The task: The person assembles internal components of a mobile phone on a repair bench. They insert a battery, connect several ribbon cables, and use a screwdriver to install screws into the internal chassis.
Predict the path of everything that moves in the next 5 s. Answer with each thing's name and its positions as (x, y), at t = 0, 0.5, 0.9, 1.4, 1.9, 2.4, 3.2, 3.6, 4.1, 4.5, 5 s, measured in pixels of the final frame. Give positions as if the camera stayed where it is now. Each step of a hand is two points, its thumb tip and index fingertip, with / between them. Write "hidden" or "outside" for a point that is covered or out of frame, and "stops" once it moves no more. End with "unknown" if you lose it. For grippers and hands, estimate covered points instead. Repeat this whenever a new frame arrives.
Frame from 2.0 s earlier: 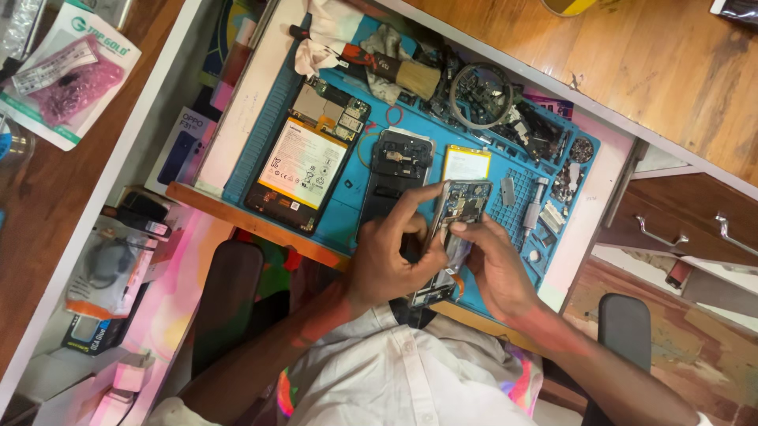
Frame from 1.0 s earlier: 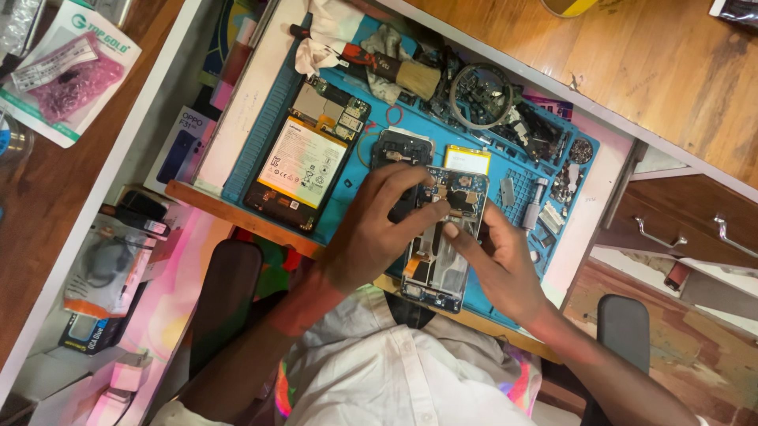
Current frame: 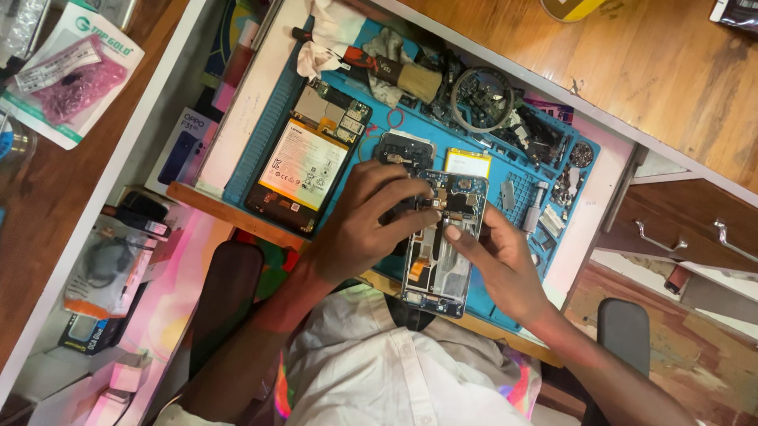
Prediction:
left hand: (420, 223)/(434, 213) (419, 219)/(427, 206) (412, 209)/(420, 201) (422, 208)/(419, 150) (433, 221)/(431, 168) (432, 216)/(429, 164) (439, 221)/(429, 166) (440, 231)/(440, 156) (438, 239)/(432, 158) (441, 236)/(430, 151) (440, 239)/(431, 152)
right hand: (453, 233)/(445, 211) (455, 230)/(448, 210) (459, 226)/(451, 208) (460, 226)/(450, 206) (462, 227)/(452, 205) (458, 226)/(449, 205) (455, 230)/(447, 207) (467, 222)/(450, 209) (466, 210)/(455, 204) (468, 208)/(456, 189) (461, 215)/(452, 192)

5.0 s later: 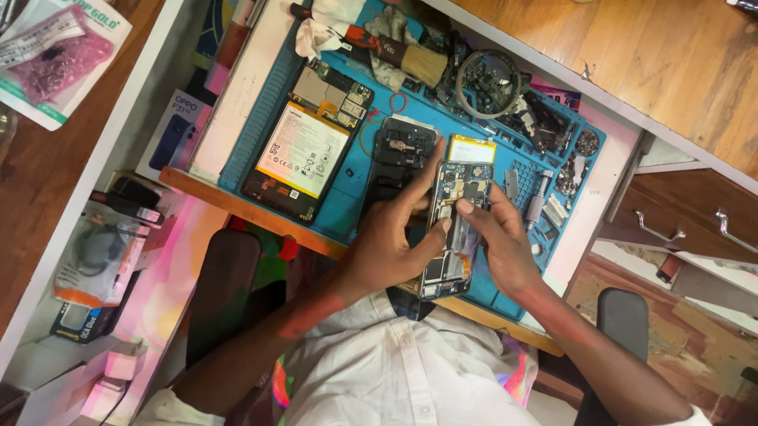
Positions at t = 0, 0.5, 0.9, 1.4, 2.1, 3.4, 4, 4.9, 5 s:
opened smartphone chassis with screen: (456, 230) (462, 226) (456, 222) (454, 223) (444, 222) (429, 176) (435, 181) (395, 200) (398, 204)
left hand: (443, 228)/(435, 138) (449, 230)/(436, 144) (433, 211)/(425, 134) (432, 206)/(433, 140) (436, 207)/(432, 139) (415, 185)/(383, 109) (445, 207)/(387, 106) (429, 214)/(374, 128) (433, 218)/(384, 139)
right hand: (463, 204)/(454, 181) (467, 202)/(462, 179) (473, 200)/(462, 177) (473, 203)/(463, 180) (466, 214)/(458, 176) (422, 249)/(441, 209) (471, 243)/(461, 204) (530, 199)/(519, 173) (522, 199)/(525, 176)

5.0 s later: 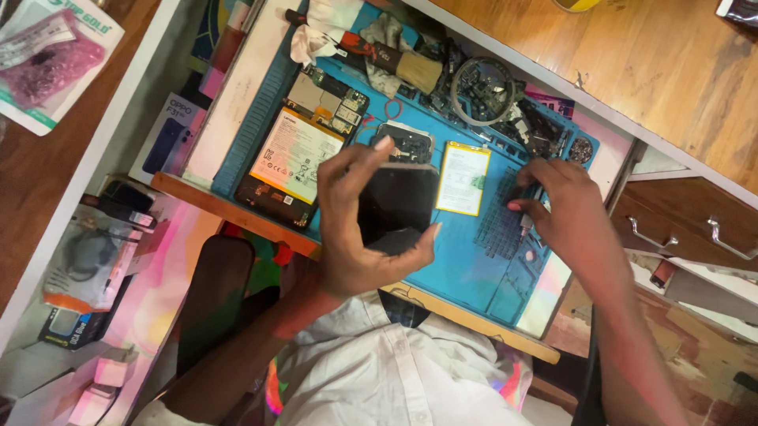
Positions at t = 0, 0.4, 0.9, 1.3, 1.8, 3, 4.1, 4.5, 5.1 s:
opened smartphone chassis with screen: (394, 211) (401, 229) (398, 238) (402, 231) (417, 240) (412, 231) (411, 224) (414, 219) (409, 226)
small thin metal pry blade: (521, 193) (531, 187) (526, 162) (532, 165) (481, 185) (448, 202) (452, 211) (453, 205) (449, 214)
left hand: (431, 224)/(380, 145) (445, 240)/(387, 138) (417, 211)/(430, 143) (418, 209)/(424, 133) (435, 214)/(438, 171) (345, 190)/(406, 161) (368, 225)/(410, 179) (378, 226)/(413, 190) (381, 214)/(413, 195)
right hand: (521, 203)/(524, 180) (543, 182)/(560, 195) (523, 179)/(525, 148) (534, 169)/(516, 164) (498, 194)/(488, 168) (460, 215)/(469, 196) (456, 224)/(469, 214) (459, 218)/(467, 210) (451, 227)/(463, 229)

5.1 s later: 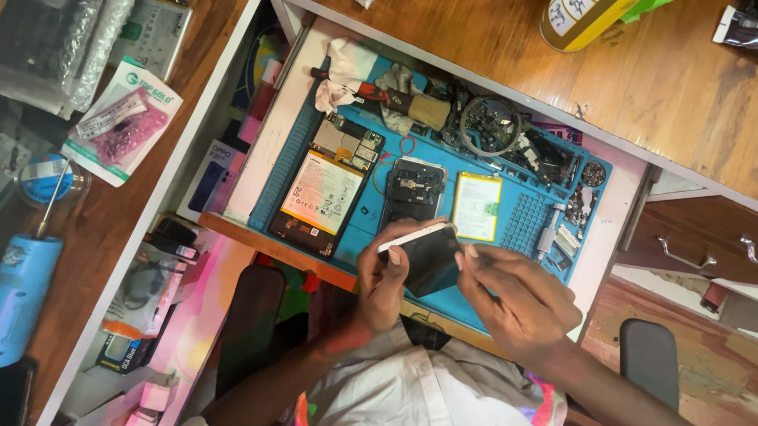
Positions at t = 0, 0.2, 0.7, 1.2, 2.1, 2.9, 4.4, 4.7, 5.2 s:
left hand: (397, 248)/(428, 229) (389, 244)/(424, 229) (408, 257)/(442, 241) (409, 259)/(442, 238) (412, 270)/(440, 243) (411, 263)/(441, 249) (408, 252)/(436, 230) stops
right hand: (463, 258)/(474, 260) (469, 258)/(478, 251) (481, 262)/(492, 247) (480, 259)/(490, 248) (483, 260)/(485, 246) (485, 260)/(486, 242) (465, 257)/(472, 252) stops

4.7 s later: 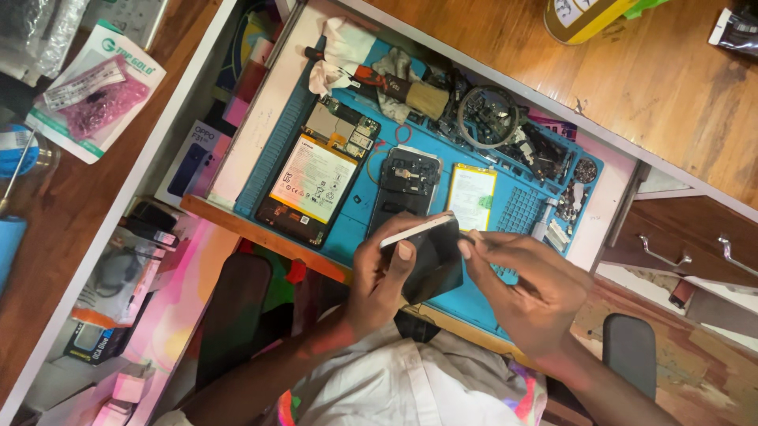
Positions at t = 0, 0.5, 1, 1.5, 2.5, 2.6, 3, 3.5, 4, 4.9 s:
opened smartphone chassis with screen: (428, 257) (426, 255) (429, 257) (419, 251) (347, 263) (352, 269) (385, 296) (441, 272) (472, 253) (473, 251)
small thin metal pry blade: (464, 238) (463, 239) (472, 241) (489, 247) (528, 201) (531, 203) (530, 216) stops
left hand: (409, 247)/(438, 222) (410, 245)/(440, 222) (401, 235)/(434, 204) (379, 215)/(409, 193) (308, 172)/(361, 196) (312, 180)/(369, 201) (326, 217)/(407, 209) (388, 205)/(419, 176) (439, 257)/(447, 192) (439, 263)/(445, 189)
right hand: (469, 252)/(477, 243) (471, 250)/(478, 243) (478, 245)/(489, 234) (487, 247)/(495, 236) (524, 210)/(528, 198) (525, 209)/(524, 194) (423, 266)/(413, 255) (454, 263)/(434, 248) (499, 258)/(479, 229) (513, 261)/(480, 233)

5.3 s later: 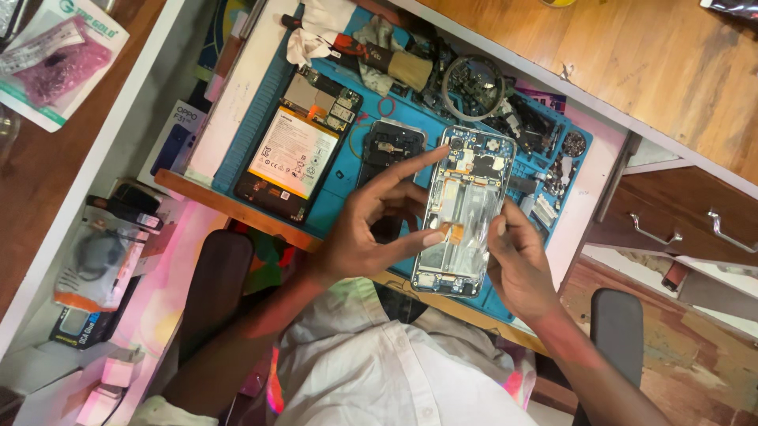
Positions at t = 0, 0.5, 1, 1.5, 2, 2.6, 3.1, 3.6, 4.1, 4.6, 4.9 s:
opened smartphone chassis with screen: (464, 212) (450, 213) (447, 215) (408, 183) (348, 147) (348, 150) (370, 153) (392, 158) (405, 175) (430, 205) (424, 206)
white phone battery with yellow edges: (462, 156) (462, 156) (462, 156) (462, 156) (462, 168) (463, 164) (477, 160) (470, 174) (514, 203) (476, 281) (486, 275)
left hand: (436, 243)/(438, 150) (435, 216)/(418, 127) (435, 209)/(425, 127) (388, 167)/(375, 102) (317, 116)/(310, 73) (323, 113)/(305, 64) (347, 124)/(331, 68) (370, 136)/(350, 73) (389, 158)/(373, 81) (415, 215)/(406, 114) (415, 198)/(407, 114)
right hand: (500, 223)/(471, 201) (474, 227)/(456, 215) (472, 227)/(454, 213) (506, 188)/(485, 189) (473, 179)/(485, 178) (487, 179)/(507, 157) (509, 183)/(513, 142) (510, 188)/(502, 152) (519, 171)/(466, 190) (448, 244)/(428, 229) (455, 237)/(427, 235)

